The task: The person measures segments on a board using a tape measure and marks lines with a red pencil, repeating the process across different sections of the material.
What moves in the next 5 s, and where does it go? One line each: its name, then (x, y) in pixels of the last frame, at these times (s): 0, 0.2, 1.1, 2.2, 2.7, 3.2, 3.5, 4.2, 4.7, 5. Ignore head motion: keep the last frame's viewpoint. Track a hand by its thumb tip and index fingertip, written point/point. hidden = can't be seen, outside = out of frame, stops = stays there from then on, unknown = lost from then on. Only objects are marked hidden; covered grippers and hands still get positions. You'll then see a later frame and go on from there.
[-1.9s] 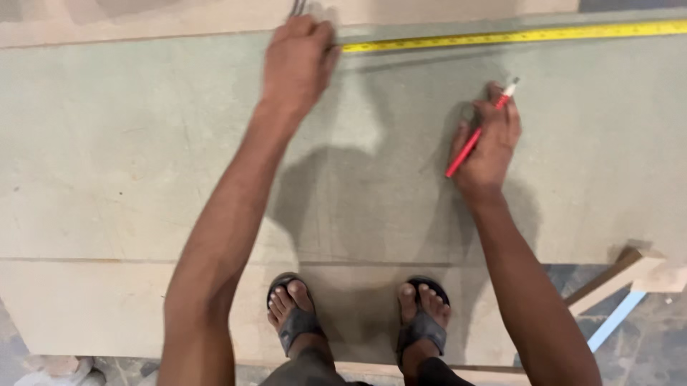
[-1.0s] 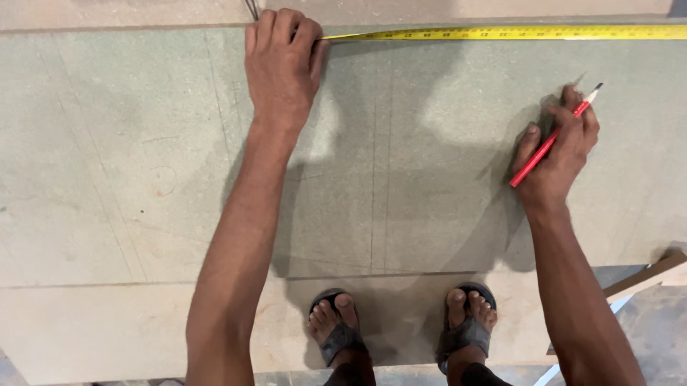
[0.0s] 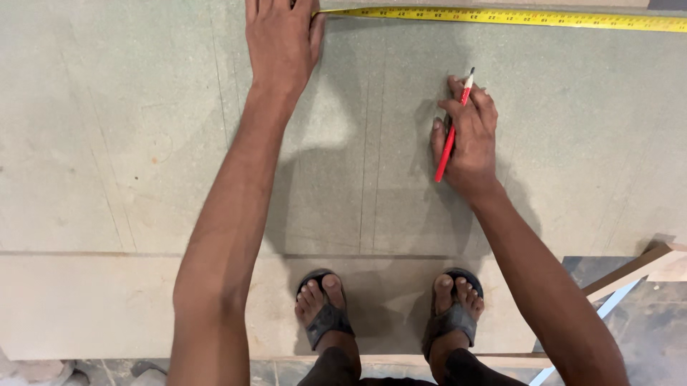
yellow tape measure: (419, 14) (424, 13) (493, 18) hidden hidden hidden (413, 116) (424, 246) (392, 257) (381, 251)
red pencil: (454, 127) (456, 129) (458, 127) (459, 127) (460, 126) (467, 144) (458, 222) (485, 299) (465, 289) (440, 284)
right hand: (439, 123)/(442, 105) (443, 128)/(446, 109) (442, 122)/(445, 107) (443, 123)/(446, 107) (444, 122)/(446, 107) (453, 146)/(458, 126) (446, 220)/(453, 206) (468, 282)/(475, 273) (454, 278)/(450, 258) (426, 265)/(420, 254)

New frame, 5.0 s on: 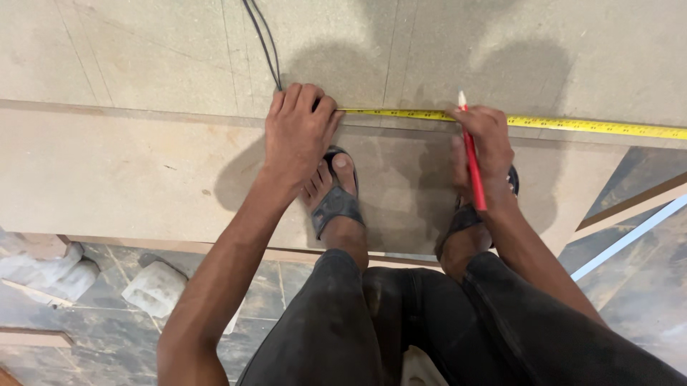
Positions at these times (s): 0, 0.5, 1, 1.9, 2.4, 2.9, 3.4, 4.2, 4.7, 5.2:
yellow tape measure: (403, 113) (394, 113) (395, 113) (401, 113) (403, 113) (412, 116) (445, 98) (412, 85) (409, 90) (417, 93)
red pencil: (471, 153) (450, 121) (450, 121) (450, 123) (451, 127) (465, 148) (575, 136) (478, 105) (469, 109) (470, 109)
left hand: (339, 115)/(330, 109) (340, 120)/(331, 111) (340, 120)/(331, 110) (341, 118)/(334, 111) (343, 119)/(337, 111) (342, 118)/(335, 111) (345, 100)/(335, 94) (338, 86)/(328, 78) (344, 97)/(336, 84) (376, 97)/(372, 88)
right hand: (456, 133)/(453, 113) (430, 116)/(434, 100) (429, 116)/(434, 100) (432, 117)/(437, 99) (434, 118)/(440, 101) (452, 137)/(458, 119) (550, 119)/(581, 98) (459, 97)/(467, 75) (453, 95)/(453, 87) (455, 99)/(460, 89)

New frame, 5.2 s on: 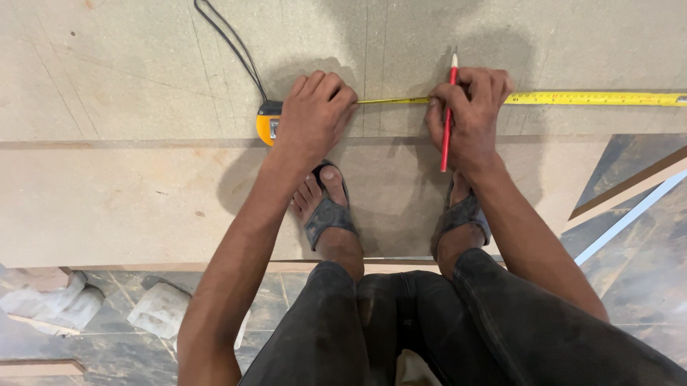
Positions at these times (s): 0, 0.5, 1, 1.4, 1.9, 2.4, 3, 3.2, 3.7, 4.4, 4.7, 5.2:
red pencil: (449, 112) (450, 109) (449, 109) (450, 108) (449, 110) (452, 111) (445, 152) (451, 133) (440, 133) stops
right hand: (434, 103)/(436, 94) (434, 103)/(436, 94) (438, 108)/(436, 95) (438, 108)/(437, 96) (435, 108)/(436, 96) (434, 106)/(434, 96) (418, 130)/(416, 117) (413, 123)/(410, 116) (404, 120)/(400, 110) stops

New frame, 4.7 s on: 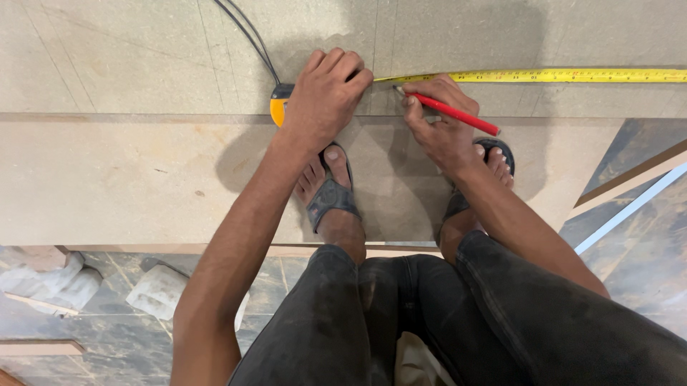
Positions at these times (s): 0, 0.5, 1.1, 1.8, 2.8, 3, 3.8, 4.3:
yellow tape measure: (406, 78) (405, 79) (407, 79) (406, 79) outside outside outside outside
red pencil: (447, 109) (450, 110) (452, 109) (454, 88) outside outside outside outside
left hand: (360, 86)/(365, 78) (362, 87)/(366, 78) (362, 86)/(367, 79) (363, 99)/(368, 76) outside outside outside outside
right hand: (410, 97)/(407, 86) (410, 97)/(407, 89) (412, 94)/(409, 86) (436, 82)/(436, 66) outside outside outside outside

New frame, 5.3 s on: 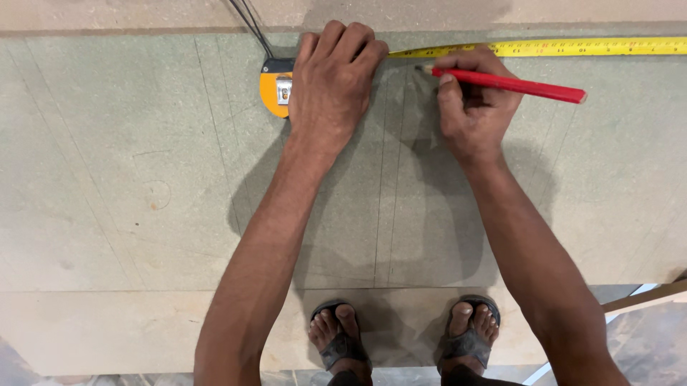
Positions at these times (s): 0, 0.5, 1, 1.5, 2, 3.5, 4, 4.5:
yellow tape measure: (419, 53) (418, 53) (415, 53) (415, 53) (415, 53) (181, 98) (230, 66) (249, 90)
red pencil: (502, 84) (495, 83) (493, 82) (495, 82) (496, 82) (484, 123) (454, 31) (316, 99)
left hand: (375, 61)/(382, 49) (376, 59)/(382, 48) (376, 58)/(381, 49) (375, 58)/(381, 50) (375, 58)/(380, 51) (114, 193)/(111, 189) (156, 143)/(154, 141) (144, 105)/(142, 99)
right hand: (447, 76)/(444, 69) (443, 70)/(439, 62) (441, 69)/(437, 62) (441, 71)/(437, 64) (442, 70)/(437, 64) (443, 99)/(426, 96) (413, 14)/(428, 14) (300, 98)/(287, 66)

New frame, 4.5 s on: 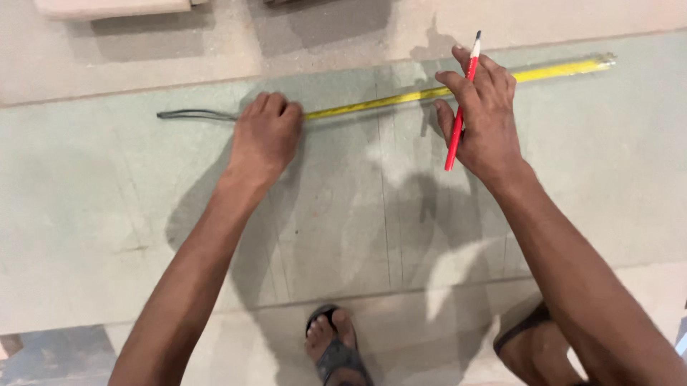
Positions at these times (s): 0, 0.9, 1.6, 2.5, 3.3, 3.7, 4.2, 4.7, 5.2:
yellow tape measure: (386, 102) (361, 73) stops
red pencil: (463, 103) (418, 86) (414, 90) (438, 104) (452, 94) stops
left hand: (294, 118)/(293, 113) (315, 79)/(314, 72) (314, 79)/(313, 75) stops
right hand: (442, 104)/(442, 76) (404, 74)/(399, 68) (402, 75)/(396, 67) (421, 78)/(411, 54) (404, 85)/(400, 76) (401, 87)/(395, 79) stops

